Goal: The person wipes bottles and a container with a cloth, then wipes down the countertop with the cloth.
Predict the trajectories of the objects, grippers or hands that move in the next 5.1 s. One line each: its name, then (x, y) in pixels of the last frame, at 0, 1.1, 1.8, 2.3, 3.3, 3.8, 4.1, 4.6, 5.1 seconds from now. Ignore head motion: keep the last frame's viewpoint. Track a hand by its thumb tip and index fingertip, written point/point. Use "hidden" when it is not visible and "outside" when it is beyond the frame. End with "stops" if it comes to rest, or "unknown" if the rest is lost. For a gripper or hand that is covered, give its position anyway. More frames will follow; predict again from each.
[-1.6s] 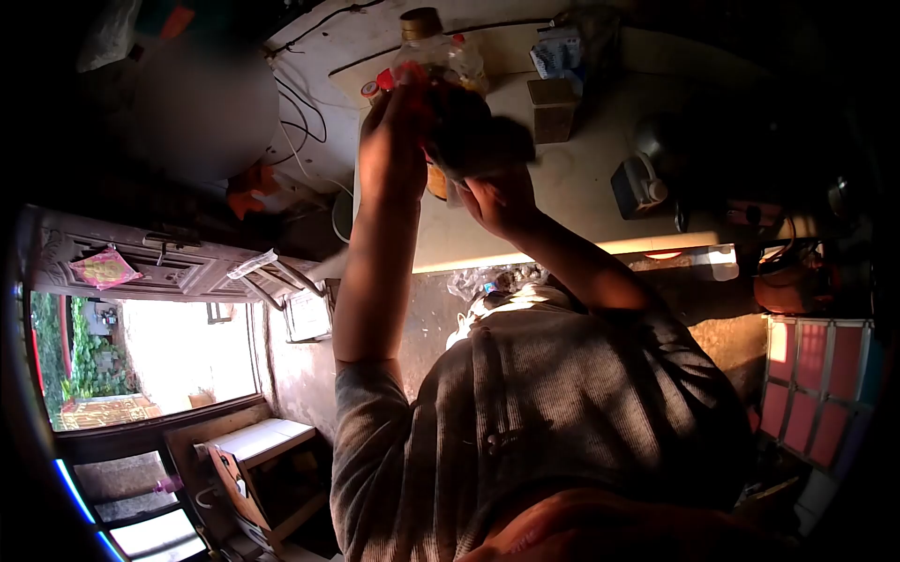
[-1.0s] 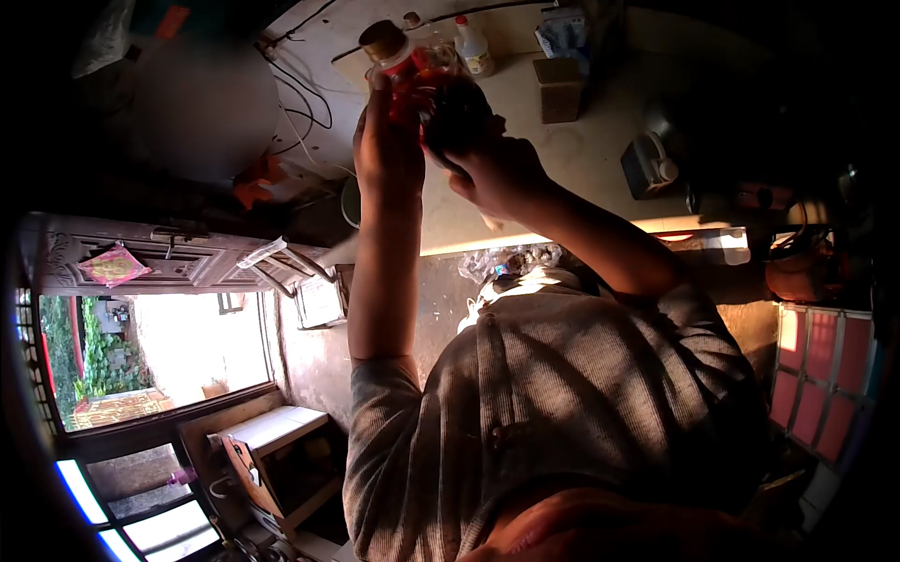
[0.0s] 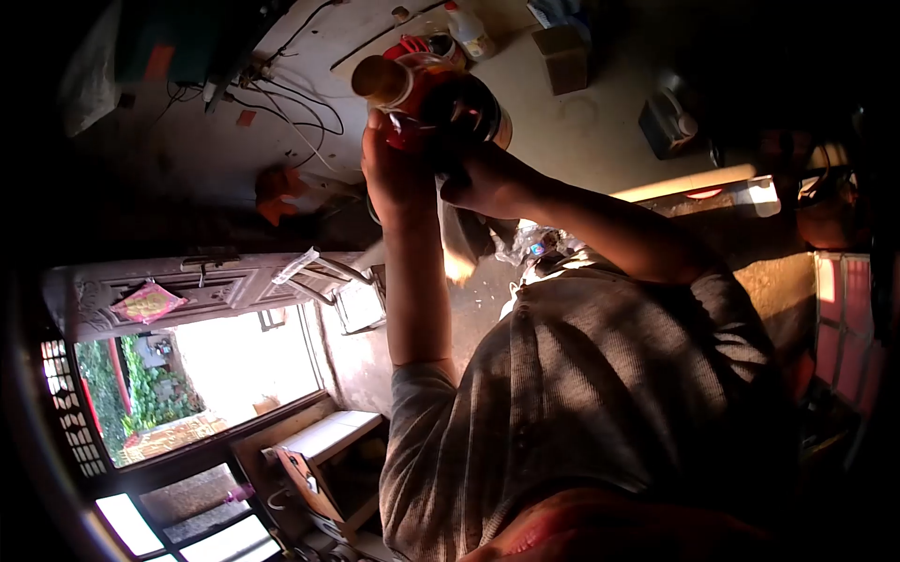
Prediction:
dark sauce bottle with orange label and gold cap: (442, 107) (423, 107) (453, 143) (446, 151) (412, 152) (413, 119) (411, 131) (417, 121) (428, 121)
grey cleaning cloth: (461, 211) (457, 155) (471, 79) (454, 82) (441, 44) (508, 135) (496, 35) (498, 182) (544, 105)
left hand: (369, 113)/(395, 91) (332, 130)/(362, 124) (329, 118)/(359, 84) (320, 96)/(383, 79) (320, 135)/(364, 104) (308, 128)/(341, 97) (278, 126)/(355, 135) (285, 134)/(327, 99) (302, 127)/(327, 82)
right hand: (445, 185)/(414, 135) (483, 189)/(437, 155) (436, 62)/(402, 83) (413, 50)/(385, 88) (456, 130)/(440, 83) (469, 178)/(482, 131) (465, 102)/(454, 50) (499, 92)/(458, 102) (561, 107)/(524, 95)

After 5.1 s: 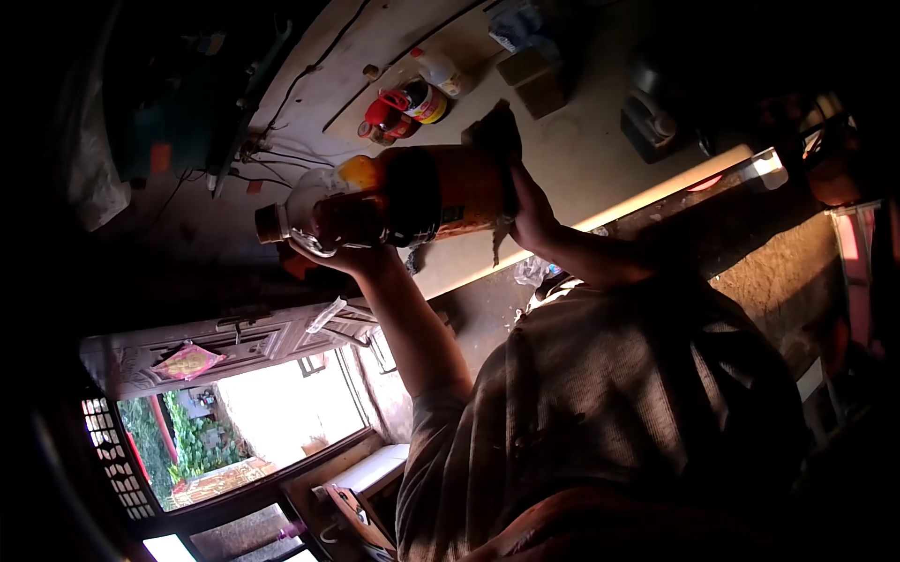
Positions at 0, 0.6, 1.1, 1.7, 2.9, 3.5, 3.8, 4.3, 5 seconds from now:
dark sauce bottle with orange label and gold cap: (394, 198) (396, 211) (381, 231) (425, 157) (470, 56) (470, 68) stops
grey cleaning cloth: (499, 155) (508, 231) (463, 215) (504, 194) (607, 131) (596, 115) (517, 109) (506, 177) (568, 161)
clear spice container with beige lid: (533, 81) (533, 81) (533, 81) (533, 81) (533, 81) (528, 84) (505, 141) (508, 198) (524, 186)
left hand: (288, 226)/(301, 180) (421, 219)/(299, 232) (301, 243)/(314, 213) (377, 132)/(394, 150) (431, 53)/(444, 55) (528, 92)/(499, 61) (523, 147)/(466, 120) (524, 204)/(468, 183) (524, 203)/(492, 187)
right hand: (512, 155)/(482, 147) (493, 173)/(482, 223) (467, 204)/(443, 211) (474, 171)/(487, 180) (604, 143)/(603, 130) (603, 134)/(599, 123) (523, 157)/(511, 122) (491, 159)/(505, 146) (567, 169)/(564, 169)

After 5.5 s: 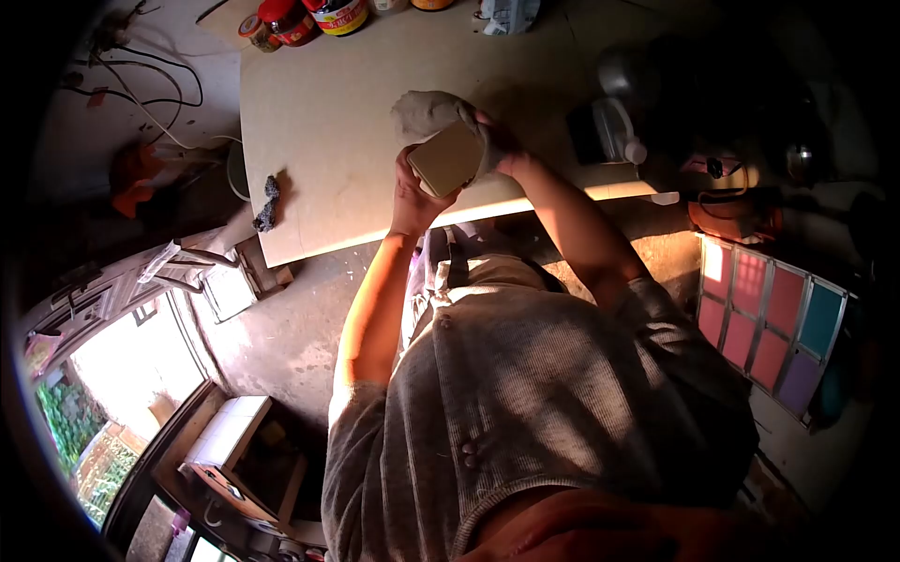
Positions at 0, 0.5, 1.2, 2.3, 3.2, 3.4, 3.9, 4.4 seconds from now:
grey cleaning cloth: (439, 115) (447, 119) (415, 184) (370, 153) (307, 221) (264, 258) (316, 218) (339, 214)
clear spice container with beige lid: (447, 159) (429, 173) hidden (300, 79) (213, 160) (184, 142) (210, 179) (230, 179)
left hand: (461, 182)/(426, 147) (451, 181)/(426, 148) (458, 190)/(446, 148) (220, 97)/(239, 81) (115, 223)/(129, 159) (139, 229)/(134, 155) (124, 243)/(126, 184) (122, 261)/(136, 182)
right hand: (468, 115)/(450, 116) (437, 173)/(439, 134) (411, 177)/(409, 144) (398, 184)/(389, 132) (294, 225)/(248, 105) (204, 200)/(152, 122) (290, 217)/(262, 89) (282, 201)/(262, 68)

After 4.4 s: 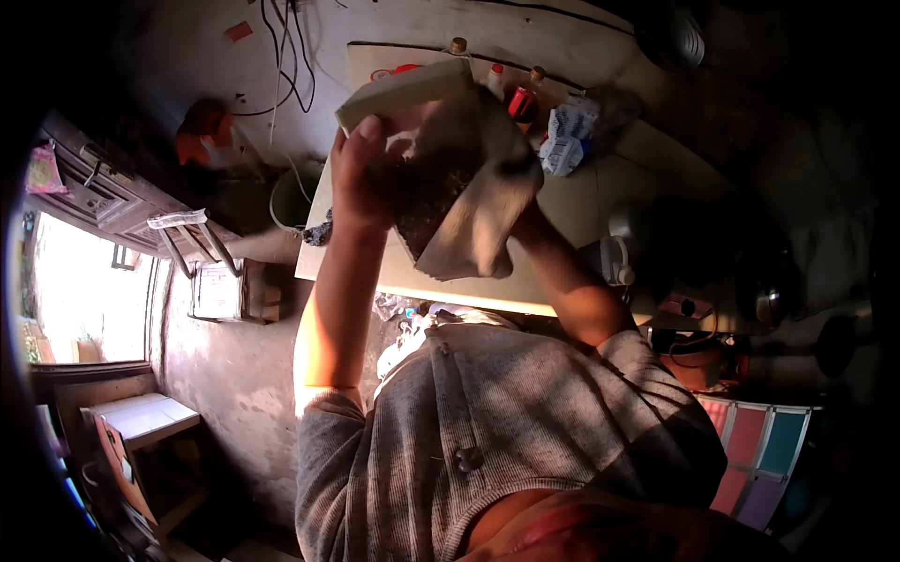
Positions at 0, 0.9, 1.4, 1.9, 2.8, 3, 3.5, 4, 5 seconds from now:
grey cleaning cloth: (485, 204) (521, 164) (509, 173) (537, 182) (491, 139) (507, 166) (514, 170) (471, 228) (485, 215)
clear spice container with beige lid: (422, 152) (491, 77) (510, 83) (484, 98) (448, 130) (458, 171) (460, 193) (415, 200) (443, 175)
left hand: (350, 122)/(391, 99) (488, 217)/(435, 152) (465, 218)/(468, 245) (469, 139)/(375, 84) (451, 128)/(416, 101) (409, 122)/(391, 96) (381, 144)/(413, 101) (334, 183)/(393, 183) (439, 199)/(385, 148)
right hand: (450, 183)/(498, 111) (489, 152)/(538, 118) (514, 156)/(503, 152) (500, 171)/(554, 121) (499, 87)/(492, 85) (490, 112)/(471, 111) (482, 156)/(488, 121) (461, 236)/(474, 218) (479, 192)/(482, 138)

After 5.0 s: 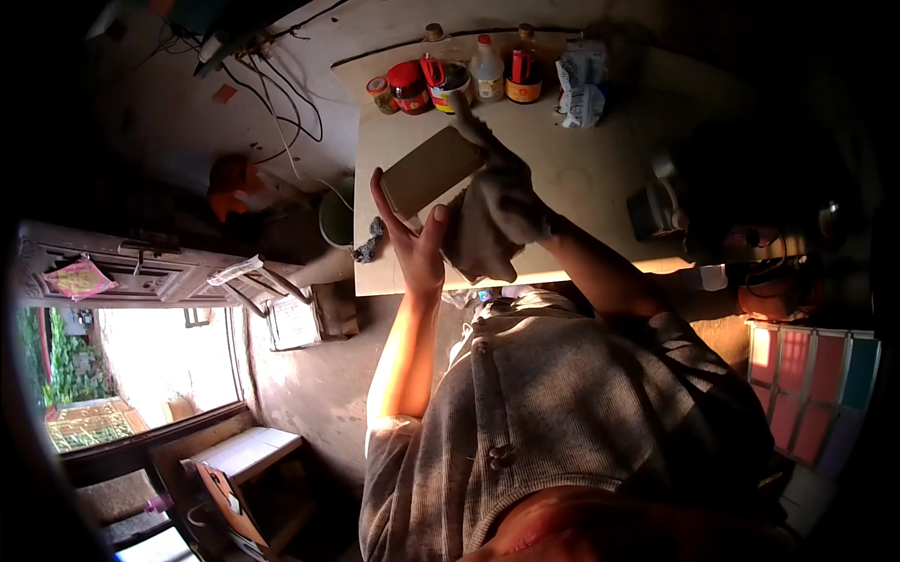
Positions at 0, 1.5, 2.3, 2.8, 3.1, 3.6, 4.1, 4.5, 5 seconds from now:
grey cleaning cloth: (492, 211) (495, 176) (480, 188) (495, 191) (491, 171) (436, 255) (452, 263) (573, 218) (505, 171)
clear spice container with beige lid: (439, 183) (406, 149) (425, 186) (434, 170) (434, 152) (406, 156) (385, 189) (388, 270) (429, 188)
left hand: (441, 209)/(379, 172) (350, 145)/(309, 143) (318, 202)/(339, 120) (340, 170)/(342, 130) (368, 156)/(345, 147) (336, 155)/(306, 147) (316, 195)/(297, 187) (346, 265)/(325, 259) (413, 182)/(383, 174)
right hand: (479, 190)/(466, 132) (461, 216)/(476, 158) (430, 174)/(425, 103) (502, 198)/(480, 141) (502, 143)/(488, 131) (445, 211)/(426, 214) (486, 227)/(462, 244) (559, 182)/(540, 190) (540, 149)/(543, 139)

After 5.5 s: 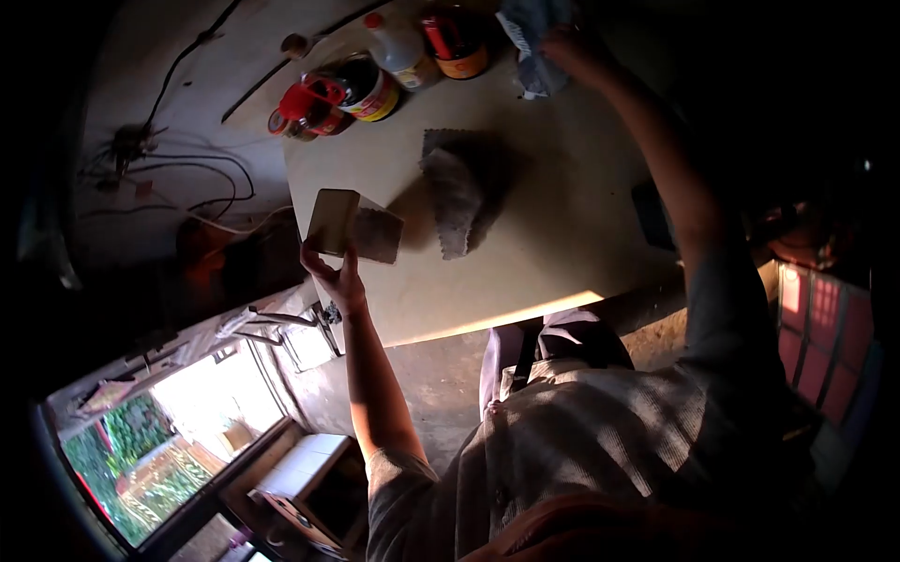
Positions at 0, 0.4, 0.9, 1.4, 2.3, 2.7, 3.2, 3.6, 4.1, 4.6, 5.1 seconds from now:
clear spice container with beige lid: (354, 228) (345, 240) (340, 240) (341, 241) (343, 273) (349, 276) (349, 276) (352, 275) (354, 274) (357, 275) (370, 285)
small white and blue packet: (541, 67) (374, 132) (296, 152) (301, 145) (301, 145) (301, 145) (301, 145) hidden hidden hidden hidden
large silver printed pouch: (532, 21) (532, 21) (532, 21) (532, 21) (456, 69) (335, 148) (325, 137) (306, 150) (289, 164) (290, 153) (290, 153)
left hand: (349, 244)/(311, 238) (365, 258)/(311, 253) (363, 263)/(314, 253) (364, 260)/(313, 252) (370, 293)/(318, 284) (375, 299)/(325, 286) (374, 299)/(326, 285) (378, 299)/(327, 284) (381, 298)/(330, 282) (383, 299)/(326, 285) (387, 302)/(332, 305)
right hand: (551, 54)/(541, 48) (366, 106)/(366, 102) (278, 142)/(279, 139) (408, 97)/(407, 93) (425, 16)/(423, 8) (299, 118)/(299, 110) (279, 112)/(279, 112) (263, 140)/(264, 136) (251, 134)/(232, 129) (405, 129)/(412, 126) outside

